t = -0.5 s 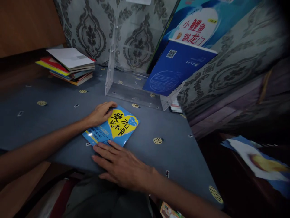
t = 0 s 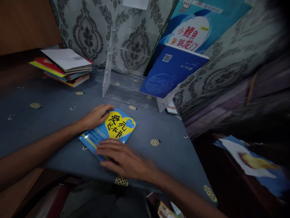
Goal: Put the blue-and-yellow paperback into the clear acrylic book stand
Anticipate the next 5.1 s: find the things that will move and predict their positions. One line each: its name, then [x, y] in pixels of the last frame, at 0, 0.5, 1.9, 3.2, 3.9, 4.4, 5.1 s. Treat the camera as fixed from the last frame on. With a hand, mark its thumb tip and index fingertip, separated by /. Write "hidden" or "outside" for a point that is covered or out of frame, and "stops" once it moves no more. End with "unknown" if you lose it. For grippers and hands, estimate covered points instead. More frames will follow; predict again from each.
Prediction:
blue-and-yellow paperback: [109, 133] [108, 135] [109, 132] [109, 134] [111, 130] [111, 130] [114, 128]
left hand: [109, 113]/[114, 109] [129, 136]/[130, 125] [130, 131]/[128, 126] [116, 115]/[113, 112] [104, 118]/[106, 112] [103, 119]/[103, 114] [111, 117]/[112, 118]
right hand: [99, 166]/[93, 153] [143, 120]/[138, 115] [145, 122]/[140, 116] [140, 129]/[134, 125] [129, 137]/[125, 126] [127, 160]/[120, 154] [128, 153]/[125, 148]

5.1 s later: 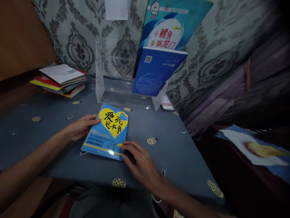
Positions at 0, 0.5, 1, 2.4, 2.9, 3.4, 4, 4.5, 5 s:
blue-and-yellow paperback: [108, 131] [124, 112] [128, 112] [125, 142] [126, 129] [129, 126] [124, 124] [145, 80] [165, 59]
left hand: [104, 121]/[106, 122] [113, 109]/[117, 103] [112, 107]/[119, 106] unknown
right hand: [123, 154]/[119, 149] [134, 127]/[134, 120] [140, 121]/[136, 123] [139, 152]/[124, 143] [136, 139]/[126, 128] [140, 129]/[134, 120] [140, 133]/[136, 124] [159, 87]/[156, 82] [174, 65]/[174, 60]

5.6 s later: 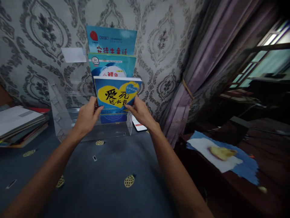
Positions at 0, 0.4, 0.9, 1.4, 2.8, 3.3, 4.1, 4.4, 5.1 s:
blue-and-yellow paperback: [116, 100] [116, 103] [113, 106] [114, 107] stops
left hand: [102, 107]/[99, 107] [103, 108]/[101, 107] [101, 110]/[97, 104] [99, 111]/[99, 103] [98, 112]/[100, 102] [98, 112]/[98, 102] [100, 112]/[100, 107] [102, 112]/[100, 108] [102, 113]/[101, 107]
right hand: [126, 105]/[125, 98] [126, 107]/[127, 100] [125, 109]/[125, 106] [126, 108]/[126, 108] [125, 109]/[125, 107] [125, 109]/[125, 106] [134, 106]/[128, 101] [134, 107]/[125, 104] [134, 107]/[125, 104]

